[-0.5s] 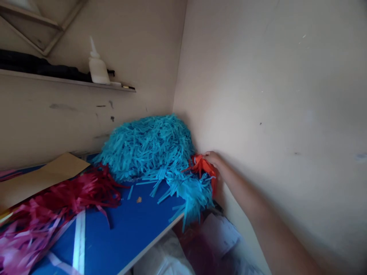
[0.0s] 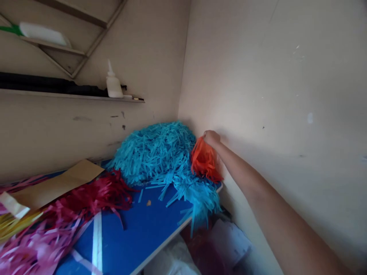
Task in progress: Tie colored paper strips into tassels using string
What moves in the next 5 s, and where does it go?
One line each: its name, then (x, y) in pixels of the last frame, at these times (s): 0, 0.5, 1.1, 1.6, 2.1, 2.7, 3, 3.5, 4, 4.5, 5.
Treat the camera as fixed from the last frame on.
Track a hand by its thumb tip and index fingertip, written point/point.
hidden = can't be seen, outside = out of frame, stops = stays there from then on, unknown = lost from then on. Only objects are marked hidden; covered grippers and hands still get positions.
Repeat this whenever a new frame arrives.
orange fringed paper tassel: (201, 154) (148, 168) (111, 242) (130, 248) (125, 253) (144, 253) (143, 248) (143, 244) (144, 243) (143, 233) (144, 234)
right hand: (201, 137)/(203, 137) (133, 189)/(138, 190) (129, 223)/(129, 230) outside (131, 246)/(131, 231) (163, 254)/(156, 256) (160, 233)/(163, 236) (159, 229)/(163, 230) (159, 229)/(163, 230) (160, 231)/(152, 229) (163, 229)/(156, 228)

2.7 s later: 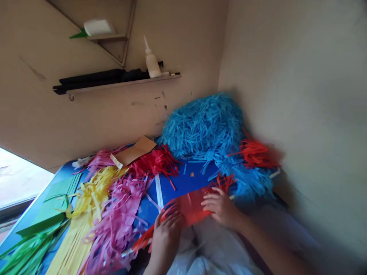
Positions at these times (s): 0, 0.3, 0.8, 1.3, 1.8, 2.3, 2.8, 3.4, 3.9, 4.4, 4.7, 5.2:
orange fringed paper tassel: (191, 208) (189, 204) (189, 201) (190, 200) (189, 194) (189, 194) (189, 193) (187, 194) (185, 194) (186, 195) (186, 194) (189, 194)
left hand: (179, 221)/(185, 216) (176, 210)/(179, 208) (177, 201)/(177, 203) (177, 200)/(177, 202) (183, 205)/(186, 204) (181, 201)/(183, 197) (180, 197)/(183, 199) (176, 199)/(177, 202) (174, 199)/(176, 199) (172, 201)/(173, 203) (170, 201)/(172, 201) (181, 198)/(184, 201)
right hand: (206, 213)/(200, 213) (202, 197)/(205, 200) (202, 194)/(205, 196) (201, 193)/(205, 195) (203, 196)/(196, 192) (205, 195)/(199, 193) (203, 193)/(199, 193) stops

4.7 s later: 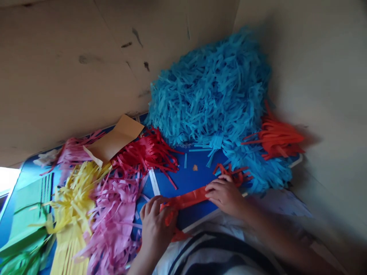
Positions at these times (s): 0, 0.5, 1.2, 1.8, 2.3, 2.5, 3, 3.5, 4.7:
left hand: (172, 210)/(173, 210) (185, 207)/(189, 209) (183, 200)/(183, 207) (185, 205)/(190, 204) (180, 203)/(187, 202) (178, 205)/(182, 205) (178, 202)/(178, 205) (177, 202)/(185, 201) (179, 206)/(180, 208)
right hand: (207, 195)/(206, 199) (208, 195)/(207, 199) (204, 186)/(209, 190) (202, 196)/(203, 198) (198, 195)/(199, 196) (204, 188)/(206, 191) (205, 186)/(210, 188) (202, 188)/(203, 189) (202, 190)/(207, 191)

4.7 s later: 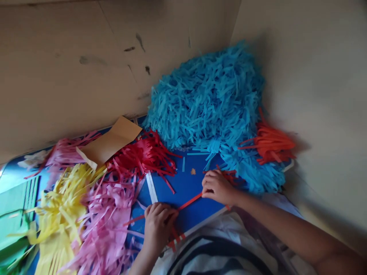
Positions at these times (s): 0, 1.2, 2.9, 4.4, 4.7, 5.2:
orange fringed paper tassel: (189, 202) (186, 200) (177, 220) (180, 224) stops
left hand: (177, 211)/(177, 213) (182, 205)/(188, 203) unknown
right hand: (200, 194)/(205, 195) (188, 201)/(191, 203) (181, 199)/(177, 194) (190, 206)/(189, 200) (191, 208)/(190, 202) (194, 208)/(190, 205)

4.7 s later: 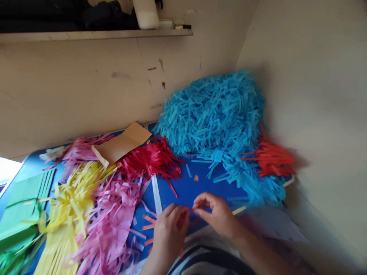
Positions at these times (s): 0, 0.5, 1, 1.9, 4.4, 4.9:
orange fringed paper tassel: (182, 224) (183, 223) (184, 225) (186, 232) hidden (191, 237)
white string: hidden hidden hidden hidden (231, 213) (214, 193)
left hand: (186, 211)/(190, 212) (189, 213)/(193, 213) (191, 218)/(194, 215) (195, 220)/(198, 222) unknown
right hand: (194, 210)/(193, 204) (197, 210)/(194, 207) (197, 212)/(196, 214) (200, 217)/(198, 222) (265, 167)/(258, 167) (218, 190)/(216, 195)

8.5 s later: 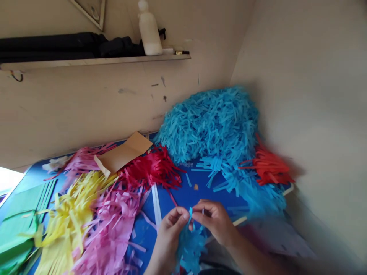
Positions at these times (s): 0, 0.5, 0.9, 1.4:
blue fringed paper tassel: (191, 243) (194, 241) (195, 237) (192, 248)
left hand: (190, 212)/(188, 219) (193, 214)/(190, 217) (190, 220)/(187, 215) (194, 222)/(190, 222)

